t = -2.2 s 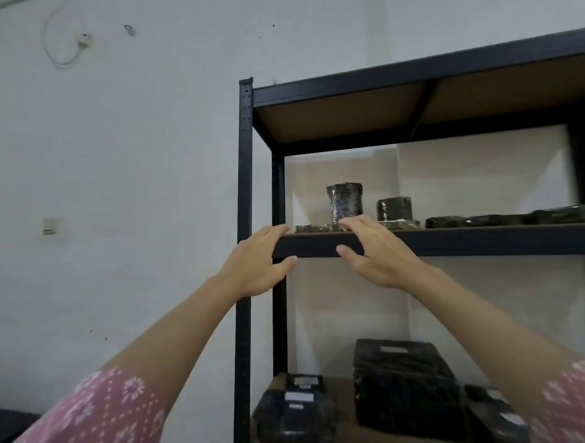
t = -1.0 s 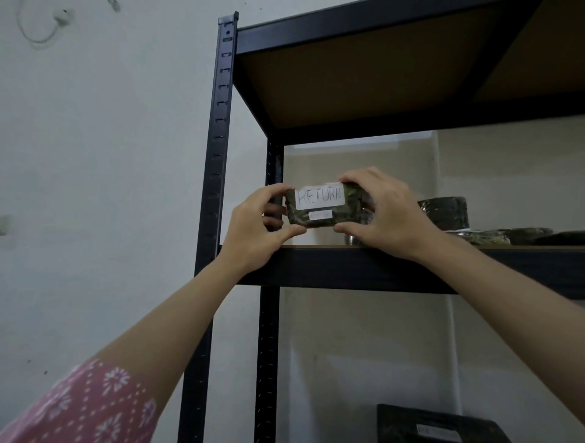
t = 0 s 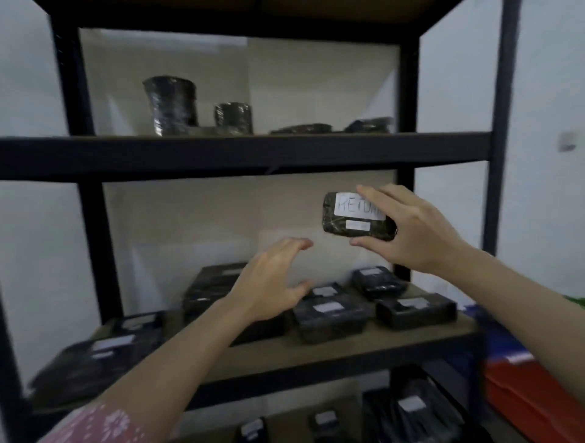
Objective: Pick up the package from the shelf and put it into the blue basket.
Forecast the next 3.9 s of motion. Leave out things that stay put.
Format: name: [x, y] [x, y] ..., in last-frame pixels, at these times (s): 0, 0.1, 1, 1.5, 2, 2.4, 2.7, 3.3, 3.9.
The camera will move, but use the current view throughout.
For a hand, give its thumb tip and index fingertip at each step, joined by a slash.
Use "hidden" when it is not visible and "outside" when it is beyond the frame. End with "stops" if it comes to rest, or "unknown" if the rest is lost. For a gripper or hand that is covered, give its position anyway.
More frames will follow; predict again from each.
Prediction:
small olive wrapped package with RETURN label: [358, 216] [422, 231] [584, 303] [499, 305] [443, 329] [435, 336] [434, 337] [446, 333] [446, 333]
left hand: [317, 278]/[315, 236] [378, 297]/[371, 255] [552, 347]/[526, 324] [482, 331]/[460, 322] [445, 336]/[434, 333] [445, 335]/[436, 331] [445, 335]/[439, 330] [501, 314]/[477, 314] outside/[566, 277]
right hand: [352, 243]/[361, 187] [416, 257]/[421, 201] [584, 313]/[571, 284] [503, 314]/[488, 294] [447, 337]/[434, 321] [447, 350]/[434, 330] [453, 353]/[442, 342] [481, 306]/[466, 294] outside/[555, 270]

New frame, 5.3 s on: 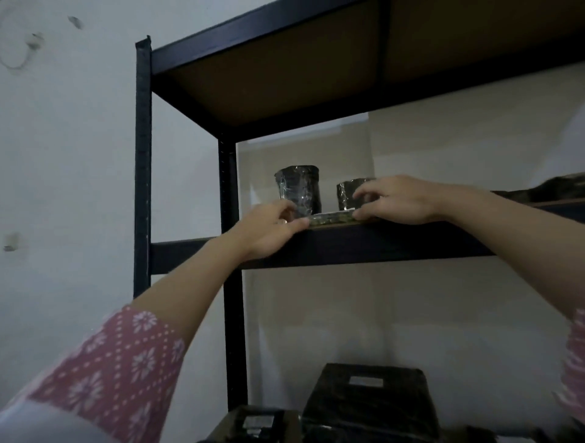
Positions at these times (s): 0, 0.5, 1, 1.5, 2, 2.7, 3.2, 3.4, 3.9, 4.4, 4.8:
olive rectangular wrapped package with RETURN label: [331, 217] [316, 197] [328, 184] outside hidden hidden outside outside outside outside outside
left hand: [309, 216]/[301, 210] [308, 215]/[295, 181] [311, 210]/[293, 174] outside/[526, 282] unknown
right hand: [349, 211]/[350, 203] [340, 218]/[338, 172] [358, 207]/[348, 151] outside unknown

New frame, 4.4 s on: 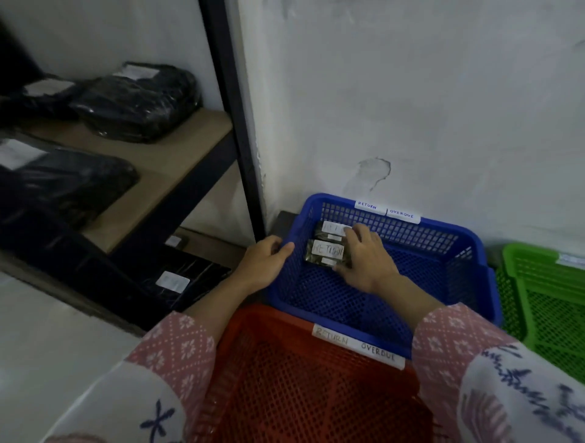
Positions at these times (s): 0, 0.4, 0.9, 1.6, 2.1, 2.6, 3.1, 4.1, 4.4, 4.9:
left hand: [293, 240]/[290, 243] [252, 254]/[254, 217] unknown
right hand: [331, 264]/[345, 225] [305, 242]/[330, 187] unknown

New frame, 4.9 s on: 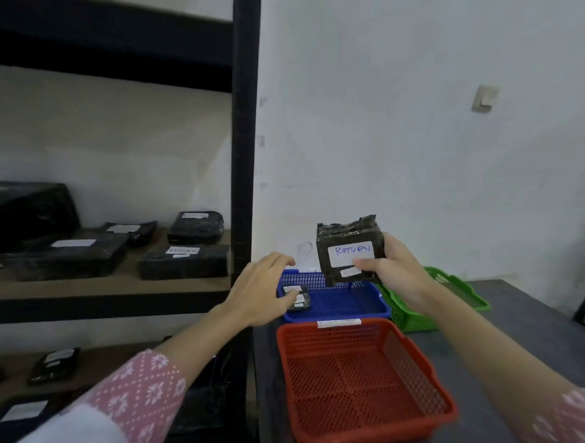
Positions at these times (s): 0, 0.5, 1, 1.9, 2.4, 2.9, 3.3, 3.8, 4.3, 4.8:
dark square wrapped package with RETURN label: [350, 251] [333, 255] [315, 303] [303, 316] stops
left hand: [302, 285]/[298, 259] [304, 285]/[295, 277] [290, 304]/[277, 307] [287, 305]/[279, 308] [304, 278]/[283, 259] [232, 282]/[205, 223] outside outside outside outside
right hand: [354, 262]/[354, 243] [337, 249]/[334, 246] [317, 296]/[316, 298] [304, 312]/[314, 312] [312, 271]/[310, 256] [272, 202]/[275, 175] [117, 87]/[126, 44] outside outside outside

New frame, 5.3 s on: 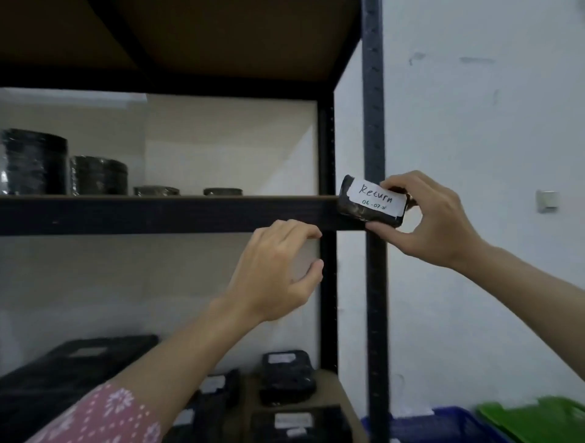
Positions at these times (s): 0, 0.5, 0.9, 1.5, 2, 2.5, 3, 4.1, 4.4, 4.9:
small black package with dated Return label: [373, 201] [509, 332] [506, 430] [435, 437] [421, 442] stops
left hand: [319, 260]/[318, 238] [481, 367]/[466, 344] [449, 428]/[438, 412] outside outside [406, 433]/[391, 428] [465, 400]/[435, 356] [130, 182]/[139, 169] [175, 156]/[181, 143] [195, 183]/[201, 172]
right hand: [369, 226]/[379, 192] [517, 350]/[509, 318] outside/[504, 418] outside/[432, 424] outside/[421, 433] [452, 412]/[443, 391] [485, 361]/[470, 331] [212, 163]/[201, 157] [218, 151]/[212, 146] [210, 201]/[230, 181]

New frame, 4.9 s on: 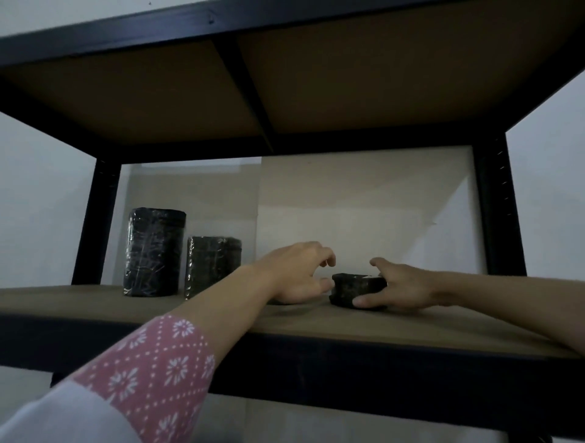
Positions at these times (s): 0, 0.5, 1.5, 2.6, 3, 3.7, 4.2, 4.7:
round black package with RETURN label: [358, 290] [348, 235] outside outside outside outside outside outside
left hand: [336, 277]/[337, 258] [330, 237]/[328, 231] [518, 256]/[504, 236] unknown
right hand: [349, 299]/[365, 262] [348, 276]/[353, 203] outside unknown

